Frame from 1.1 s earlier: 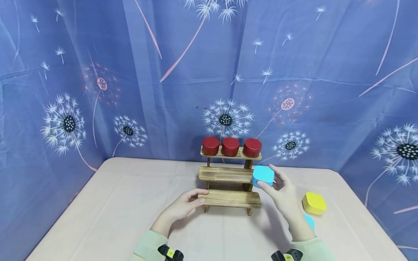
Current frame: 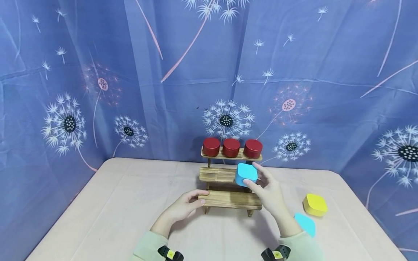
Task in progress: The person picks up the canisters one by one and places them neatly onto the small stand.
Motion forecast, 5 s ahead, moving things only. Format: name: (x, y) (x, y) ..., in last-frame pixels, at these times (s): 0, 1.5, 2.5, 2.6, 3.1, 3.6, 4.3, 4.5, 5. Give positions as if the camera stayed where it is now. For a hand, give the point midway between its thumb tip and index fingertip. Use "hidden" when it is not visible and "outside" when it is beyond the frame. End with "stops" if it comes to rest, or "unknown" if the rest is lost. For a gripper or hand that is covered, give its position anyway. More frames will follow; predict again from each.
blue square canister: (246, 175) (226, 171) (217, 172) (217, 172) (217, 172) (217, 171) (214, 171) stops
right hand: (251, 171) (230, 169) (221, 170) (221, 170) (221, 169) (222, 171) (221, 172) (220, 173) (217, 173)

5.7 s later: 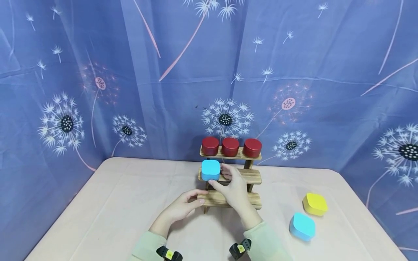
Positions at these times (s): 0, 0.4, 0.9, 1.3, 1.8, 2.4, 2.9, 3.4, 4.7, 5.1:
right hand: (217, 172) (221, 173) (230, 177) (236, 179) (246, 182) (255, 185) (264, 187) (274, 187) (295, 195) (298, 200)

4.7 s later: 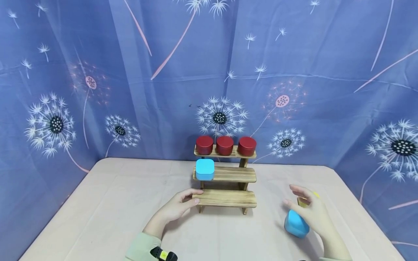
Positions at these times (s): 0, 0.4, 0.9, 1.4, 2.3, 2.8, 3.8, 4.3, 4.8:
blue square canister: (297, 224) (297, 224) (297, 224) (298, 223) (297, 221) (295, 215) (292, 204) (287, 200) (281, 197)
right hand: (290, 193) (292, 197) (294, 206) (292, 215) (294, 217) (293, 209) (290, 197) (287, 194) (281, 191)

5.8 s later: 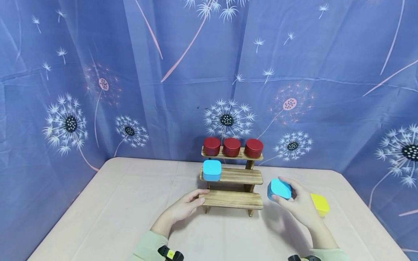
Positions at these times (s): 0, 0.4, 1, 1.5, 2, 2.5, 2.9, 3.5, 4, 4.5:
blue square canister: (279, 191) (274, 187) (267, 182) (263, 176) (259, 174) (255, 174) (252, 172) (248, 172) stops
right hand: (279, 187) (273, 182) (268, 177) (265, 172) (261, 170) (257, 169) (254, 168) (252, 170) (253, 172) (254, 174)

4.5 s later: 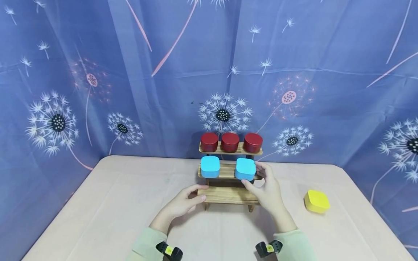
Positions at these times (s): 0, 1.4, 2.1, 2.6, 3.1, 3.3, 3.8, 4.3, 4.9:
right hand: (251, 172) (250, 169) (251, 171) (256, 171) (268, 168) (273, 168) (284, 168) (295, 169) (304, 171)

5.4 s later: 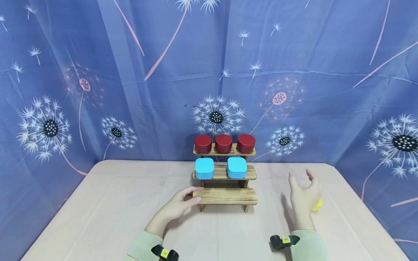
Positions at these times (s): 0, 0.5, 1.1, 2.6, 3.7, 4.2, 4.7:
yellow square canister: (317, 204) (312, 201) (307, 197) (287, 189) (281, 186) (278, 184) (275, 185)
right hand: (302, 172) (308, 174) (313, 181) (288, 184) (280, 182) (278, 181) (274, 181)

